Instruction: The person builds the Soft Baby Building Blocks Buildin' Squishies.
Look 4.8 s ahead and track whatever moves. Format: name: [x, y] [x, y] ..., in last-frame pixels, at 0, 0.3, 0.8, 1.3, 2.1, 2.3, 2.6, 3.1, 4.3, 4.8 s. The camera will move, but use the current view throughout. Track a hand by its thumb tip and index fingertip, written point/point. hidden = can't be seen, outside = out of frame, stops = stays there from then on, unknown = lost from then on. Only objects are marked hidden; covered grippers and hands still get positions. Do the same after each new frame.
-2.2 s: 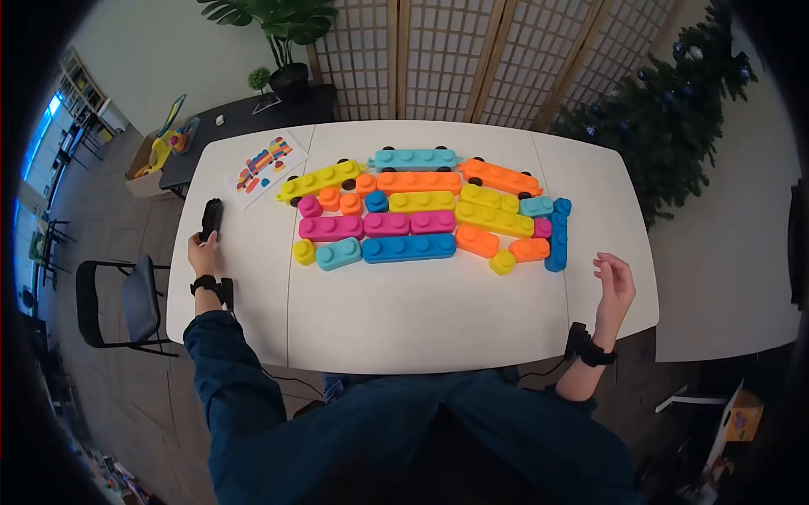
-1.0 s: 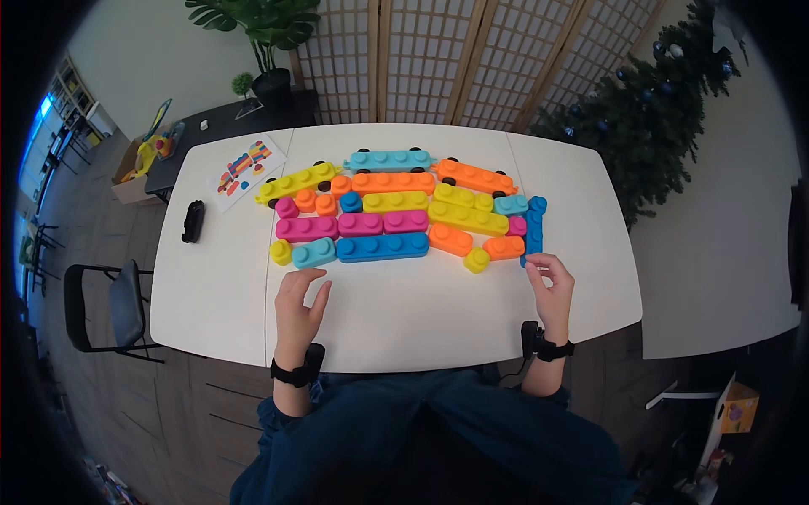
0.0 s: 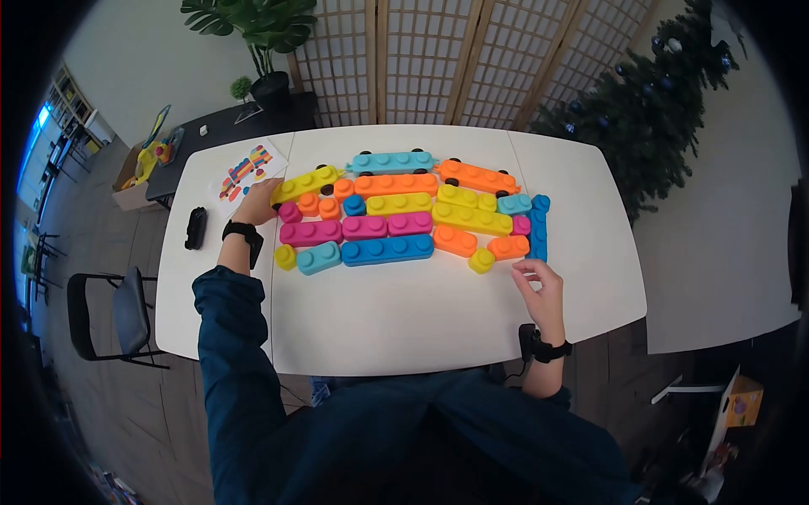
yellow wheeled base block: [305, 184] [295, 186] [348, 238] [420, 289] stops
left hand: [275, 211]/[282, 176] [273, 219]/[272, 187] [317, 273]/[315, 231] [381, 310]/[395, 275] [374, 305]/[379, 272] [375, 301]/[377, 275] [374, 300]/[377, 274] [374, 299]/[375, 276] [291, 211]/[281, 197] [295, 208]/[284, 197]
right hand: [515, 269]/[517, 263] [518, 273]/[518, 270] [495, 271]/[498, 258] [457, 295]/[460, 271] [457, 290]/[457, 274] stops

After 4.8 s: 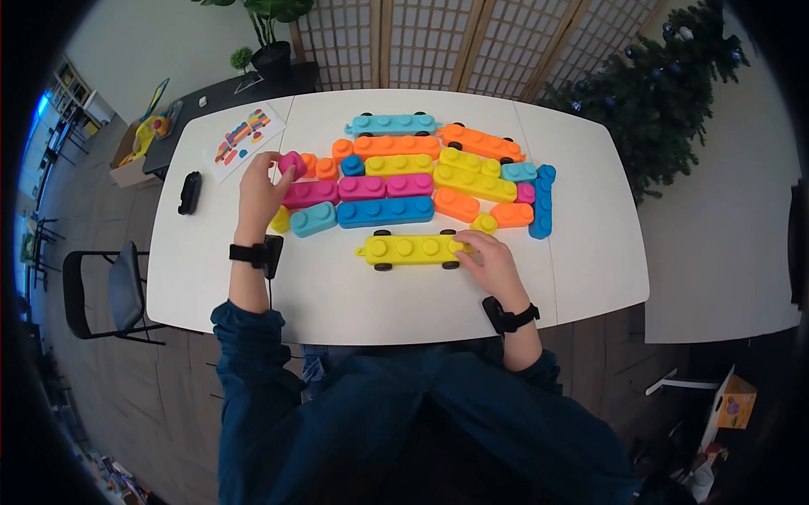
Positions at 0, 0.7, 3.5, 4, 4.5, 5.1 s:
pink one-stud block: [292, 164] [375, 239] stops
left hand: [291, 166]/[280, 156] [375, 246]/[372, 225] [376, 258]/[374, 231] [376, 258]/[373, 231] [378, 257]/[375, 227] [306, 195]/[306, 180]

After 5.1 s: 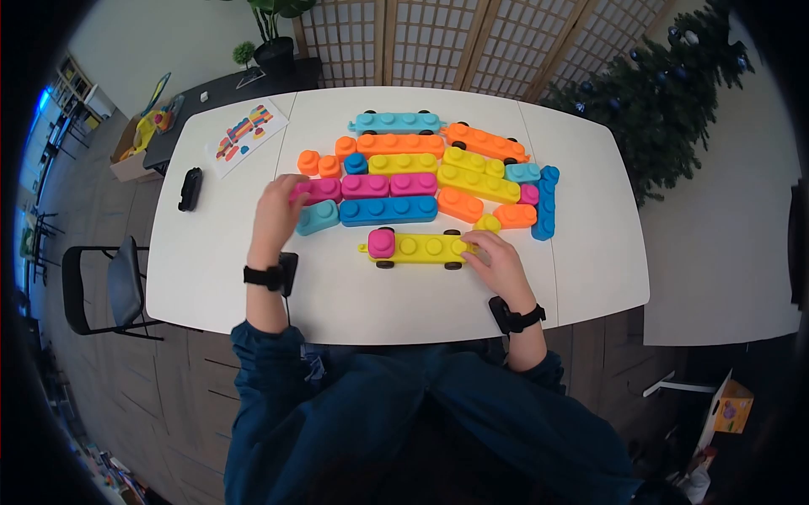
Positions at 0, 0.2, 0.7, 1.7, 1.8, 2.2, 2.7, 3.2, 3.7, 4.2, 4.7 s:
pink three-stud block: [313, 189] [310, 190] [343, 181] [430, 243] [430, 243] [429, 243] [430, 244] [432, 241] [433, 240] [435, 241] [428, 241]
left hand: [309, 193]/[308, 177] [287, 189]/[286, 172] [309, 182]/[300, 167] [372, 247]/[377, 227] [371, 246]/[376, 227] [369, 246]/[375, 227] [373, 248]/[374, 227] [375, 247]/[374, 226] [375, 247]/[377, 225] [302, 217]/[295, 187] [293, 214]/[286, 186]
right hand: [465, 253]/[467, 237] [466, 252]/[467, 237] [461, 249]/[471, 216] [449, 260]/[448, 228] [448, 259]/[446, 228] [439, 254]/[440, 230] [452, 250]/[456, 224] [456, 247]/[461, 229] [457, 244]/[460, 224] [459, 245]/[460, 223] [453, 245]/[454, 225]

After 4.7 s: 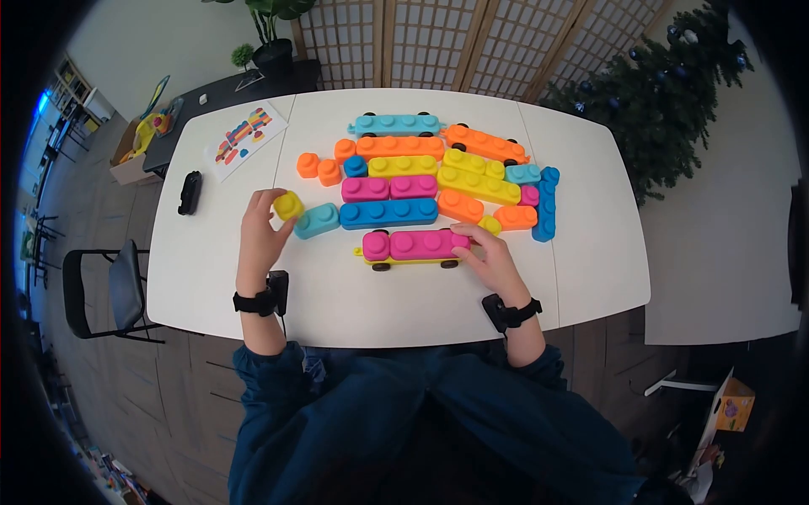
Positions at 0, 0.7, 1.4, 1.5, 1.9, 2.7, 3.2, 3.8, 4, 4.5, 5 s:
yellow one-stud block: [287, 206] [399, 237] stops
light blue two-stud block: [316, 220] [316, 220] [316, 220] [316, 220] [316, 220] [329, 210] [425, 228] [442, 237] stops
left hand: [292, 217]/[286, 190] [395, 251]/[405, 218] [404, 255]/[405, 222] [405, 255]/[404, 223] [394, 259]/[388, 210] [319, 226]/[309, 196] [406, 250]/[402, 205] [387, 250]/[389, 224] stops

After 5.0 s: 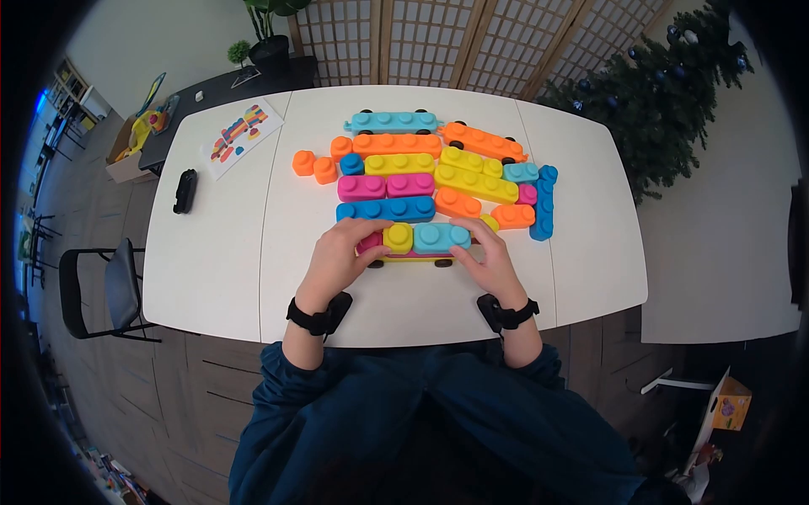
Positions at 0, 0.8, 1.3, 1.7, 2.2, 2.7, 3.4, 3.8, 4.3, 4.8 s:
orange one-stud block: [303, 162] [307, 162] [361, 185] [422, 230] stops
orange one-stud block: [325, 169] [325, 169] [325, 169] [325, 169] [325, 169] [325, 169] [319, 174] [415, 203] [462, 213] [458, 233]
left hand: [387, 248]/[386, 222] [306, 169]/[306, 144] [370, 197]/[359, 164] [426, 245]/[423, 210] [427, 249]/[426, 215] [408, 239]/[406, 195] [324, 183]/[310, 163] [400, 214]/[401, 178] [412, 239]/[413, 195] [398, 252]/[395, 221]
right hand: [450, 246]/[453, 218] [449, 246]/[450, 218] [447, 248]/[448, 218] [443, 249]/[446, 217] [444, 249]/[445, 217] [444, 249]/[446, 217] [445, 250]/[447, 216] [448, 230]/[454, 185] [459, 224]/[463, 186] [456, 245]/[458, 212]

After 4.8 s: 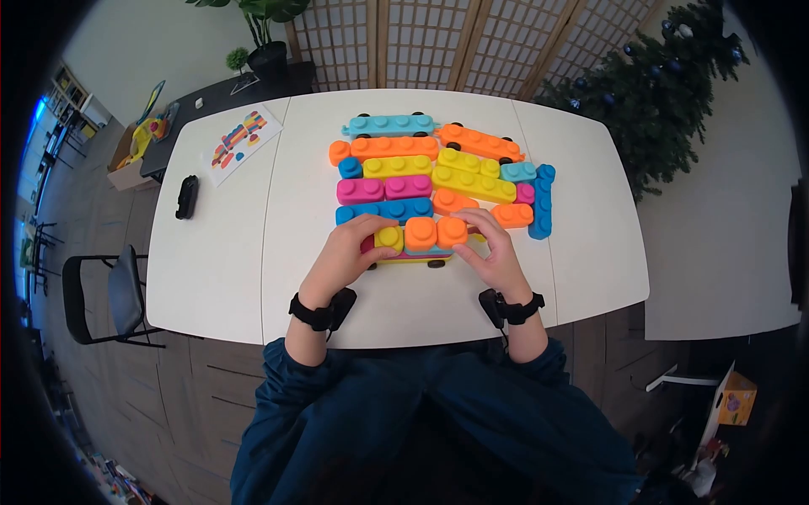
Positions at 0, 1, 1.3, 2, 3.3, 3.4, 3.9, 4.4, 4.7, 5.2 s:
yellow wheeled base block: [403, 260] [405, 261] [404, 261] [291, 186] stops
pink one-stud block: [368, 244] hidden hidden hidden [261, 197] stops
pink three-stud block: [416, 256] [417, 256] [416, 257] [290, 174] [296, 170] stops
yellow one-stud block: [389, 239] [387, 240] [386, 240] [259, 181] [269, 172] stops
light blue two-stud block: [434, 250] [433, 251] [432, 251] [289, 158] [299, 153] stops
orange one-stud block: [421, 232] [418, 232] [417, 233] [266, 152] [280, 144] stops
orange one-stud block: [453, 232] [451, 231] [450, 232] [284, 131] [298, 127] stops
light blue wheeled base block: [391, 125] [391, 125] [391, 125] [391, 125] [387, 124] [386, 125] [398, 114] [412, 243] stops
left hand: [396, 253]/[393, 222] [383, 261]/[393, 213] [380, 259]/[389, 219] [277, 197]/[256, 170] [353, 245]/[350, 242] [350, 246]/[347, 242] [352, 247]/[342, 227] [381, 263]/[364, 210] [384, 269]/[385, 236] [382, 265]/[384, 232]
right hand: [454, 244]/[455, 212] [447, 253]/[451, 216] [442, 256]/[445, 225] [443, 249]/[445, 222] [408, 130]/[402, 113] [406, 132]/[397, 114] [428, 136]/[420, 106] [442, 258]/[431, 224] [438, 261]/[429, 232] [455, 250]/[456, 235]

